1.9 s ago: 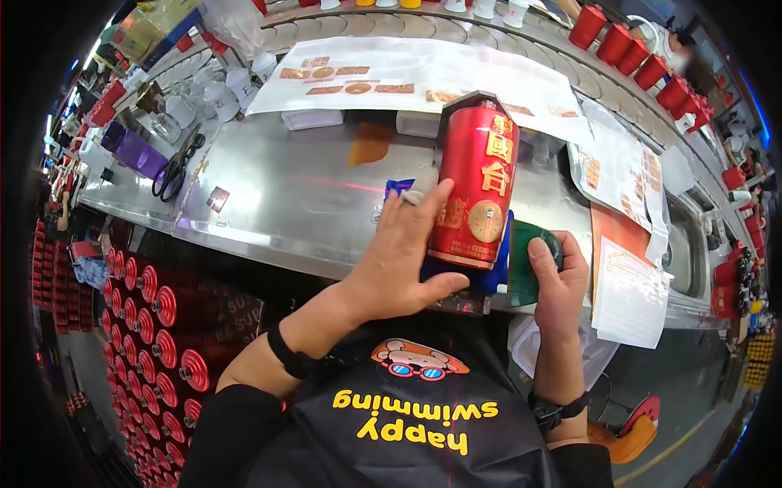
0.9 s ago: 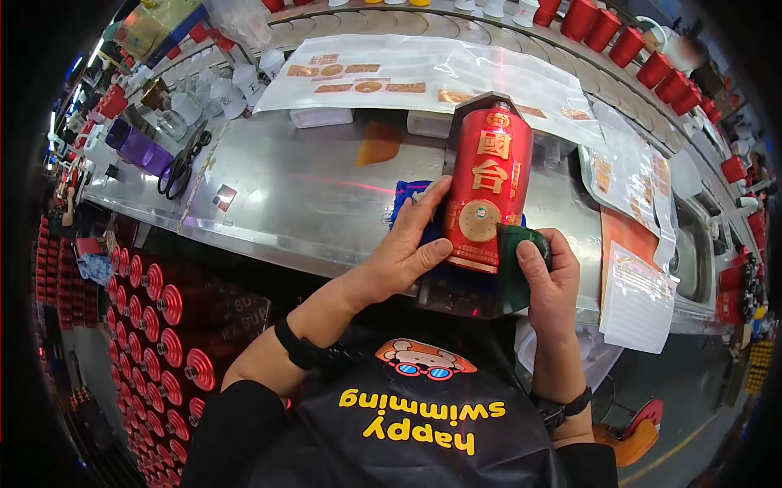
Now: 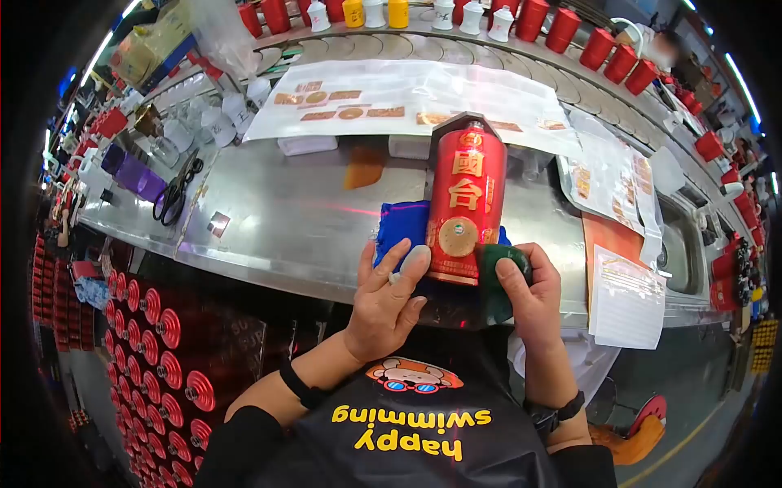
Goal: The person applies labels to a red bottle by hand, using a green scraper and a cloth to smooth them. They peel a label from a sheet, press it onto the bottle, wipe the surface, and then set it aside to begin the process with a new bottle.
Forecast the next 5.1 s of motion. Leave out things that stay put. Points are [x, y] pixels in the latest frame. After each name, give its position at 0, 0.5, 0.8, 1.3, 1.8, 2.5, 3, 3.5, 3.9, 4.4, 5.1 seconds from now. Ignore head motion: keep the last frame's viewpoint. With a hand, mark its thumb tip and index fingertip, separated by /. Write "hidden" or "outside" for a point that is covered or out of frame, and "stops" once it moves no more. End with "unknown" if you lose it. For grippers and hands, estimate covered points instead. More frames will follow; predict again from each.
green scraper: [500, 281] [505, 261] [494, 261] [502, 262] [507, 258] hidden hidden hidden hidden hidden hidden
small gold square-seal label: [552, 124] [552, 124] [552, 124] [552, 124] [552, 124] [552, 124] [552, 124] [557, 127] [537, 95] [505, 96] [504, 188]
left hand: [420, 298]/[423, 256] [461, 284]/[438, 210] [458, 284]/[428, 210] [473, 287]/[438, 204] [467, 284]/[438, 202] [455, 281]/[422, 208] [456, 275]/[426, 202] [456, 280]/[430, 202] [456, 282]/[429, 204] [453, 284]/[427, 206] [465, 295]/[435, 195]
right hand: [499, 260]/[502, 261] [498, 237]/[505, 237] [493, 240]/[496, 239] [507, 237]/[508, 241] [510, 238]/[511, 239] [624, 229]/[614, 211] [574, 133]/[579, 130] [562, 124]/[576, 128] [544, 94]/[550, 97] [517, 96]/[519, 91] [531, 190]/[528, 174]

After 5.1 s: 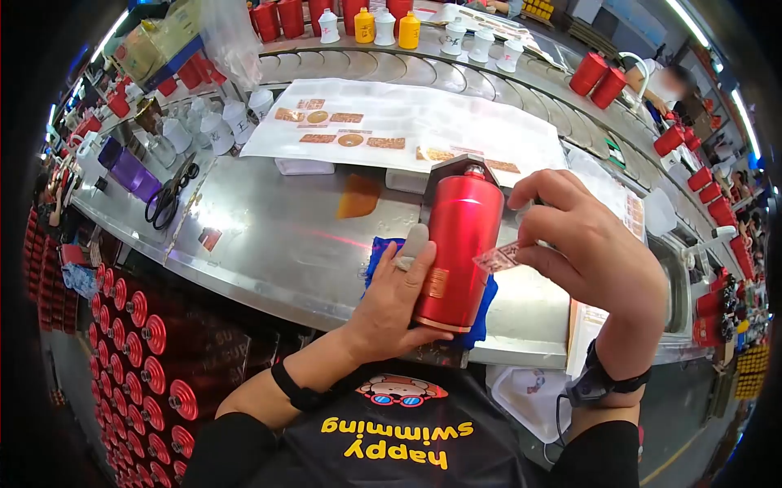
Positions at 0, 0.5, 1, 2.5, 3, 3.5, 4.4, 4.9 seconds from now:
small gold square-seal label: [499, 257] [473, 229] [472, 239] [471, 232] stops
left hand: [449, 338]/[429, 243] [466, 241]/[424, 188] [475, 245]/[433, 189] [468, 226]/[436, 181] [470, 221]/[434, 180] [471, 222]/[431, 180] [460, 215]/[431, 182] unknown
right hand: [524, 256]/[524, 240] [487, 217]/[493, 204] [482, 232]/[507, 194] [486, 218]/[497, 189] [483, 221]/[500, 186] [483, 225]/[500, 190] [485, 230]/[501, 195] [483, 233]/[501, 197]

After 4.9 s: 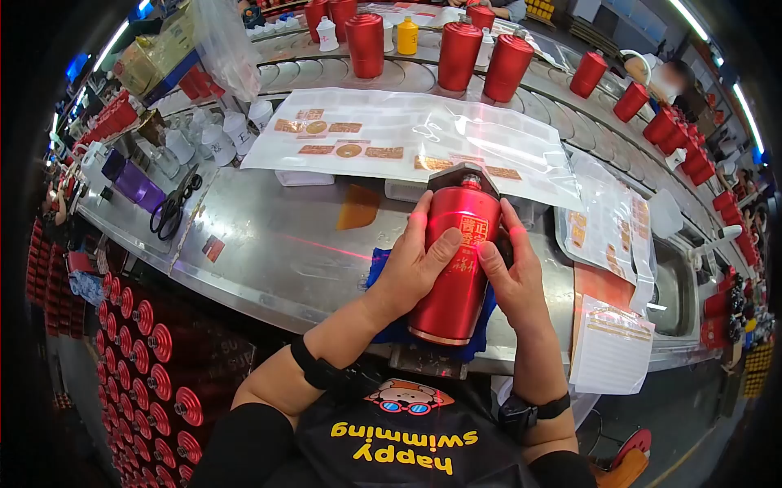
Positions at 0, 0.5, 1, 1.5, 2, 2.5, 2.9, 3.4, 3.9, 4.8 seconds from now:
green scraper: [503, 246] [504, 247] [528, 274] [492, 319] [485, 321] [482, 324] [480, 322] [480, 321] [504, 283] [467, 273]
right hand: [479, 245]/[499, 206] [482, 247]/[503, 207] [533, 258]/[532, 228] [497, 296]/[493, 276] [491, 303]/[491, 275] [487, 301]/[486, 278] [487, 298]/[486, 279] [486, 297]/[484, 277] [490, 274]/[495, 245] [467, 276]/[469, 263]

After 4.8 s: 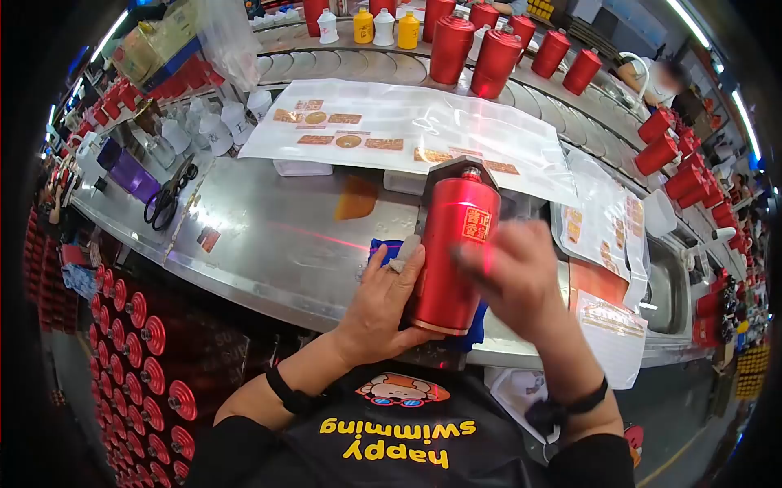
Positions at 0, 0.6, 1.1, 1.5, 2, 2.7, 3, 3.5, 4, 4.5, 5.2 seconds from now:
red bottle with gold labels: [455, 254] [455, 254] [453, 255] [445, 269] [180, 349] [186, 349] hidden hidden hidden hidden hidden
red embossed bottle: hidden hidden hidden hidden hidden [344, 40] [344, 40] [398, 38] [434, 19] [435, 264] [453, 255]
green scraper: [468, 264] [474, 240] [512, 262] [533, 291] [506, 285] [518, 271] hidden hidden hidden [506, 243] hidden
small gold square-seal label: [474, 233] [473, 226] [468, 232] [454, 253] [198, 350] hidden hidden hidden hidden hidden hidden
left hand: [441, 336]/[421, 247] [440, 336]/[421, 249] [463, 181]/[464, 178] [462, 168]/[468, 186] [132, 309]/[138, 292] [178, 341]/[167, 345] [240, 301]/[225, 282] [304, 271]/[304, 267] [304, 269]/[303, 252] [442, 214]/[445, 197] [454, 206]/[462, 209]
right hand: [467, 266]/[471, 253] [476, 245]/[483, 239] [508, 247]/[518, 245] [541, 277]/[549, 269] [522, 267]/[524, 250] [534, 249]/[532, 231] [543, 104]/[524, 87] [415, 17]/[409, 7] outside [494, 176]/[477, 172] [594, 235]/[586, 223]

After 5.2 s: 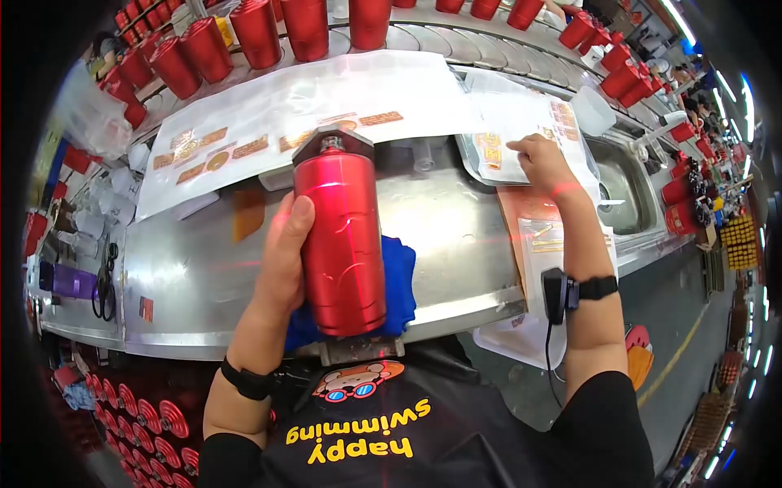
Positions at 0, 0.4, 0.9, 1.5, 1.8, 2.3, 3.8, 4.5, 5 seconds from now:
red embossed bottle: [341, 242] [339, 241] [341, 241] [342, 242] [343, 242] [329, 240] [320, 244] stops
green scraper: hidden hidden hidden hidden hidden [516, 207] [416, 92] [371, 174] [373, 172]
gold label with large characters: [490, 150] [499, 144] [499, 157] [502, 162] [502, 165] [476, 163] [352, 125] [337, 216] [333, 214]
left hand: [305, 196]/[333, 188] [304, 192]/[332, 185] [302, 196]/[332, 194] [299, 199]/[336, 199] [301, 200]/[331, 194] [437, 237]/[421, 195] [292, 218]/[325, 183] [351, 254]/[289, 186] [343, 245]/[290, 185]
right hand: [517, 154]/[504, 145] [510, 157]/[501, 152] [507, 184]/[504, 179] [510, 185]/[511, 184] [514, 178]/[517, 176] [491, 158]/[481, 159] [369, 104]/[383, 101] [335, 181]/[343, 174] [337, 176]/[343, 172]

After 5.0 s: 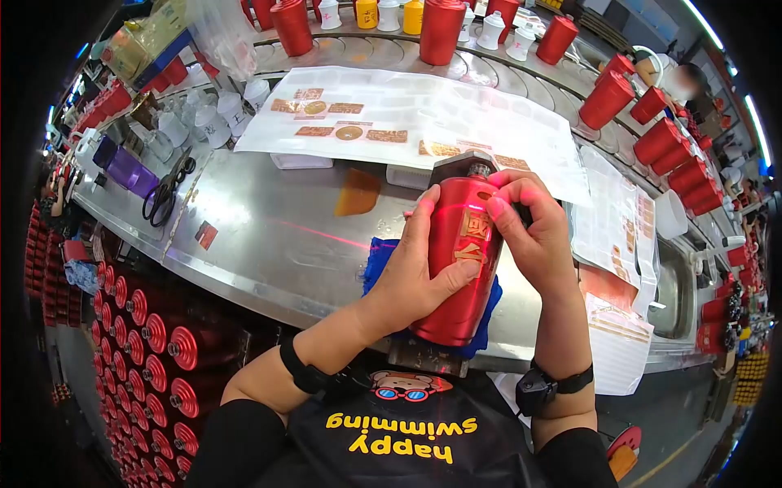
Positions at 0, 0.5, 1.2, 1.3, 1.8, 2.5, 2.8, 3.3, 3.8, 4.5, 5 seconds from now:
left hand: [477, 266]/[435, 191] [475, 265]/[433, 191] [477, 261]/[436, 190] [476, 255]/[439, 190] [466, 250]/[436, 192] [479, 266]/[436, 190] [483, 269]/[434, 191] unknown

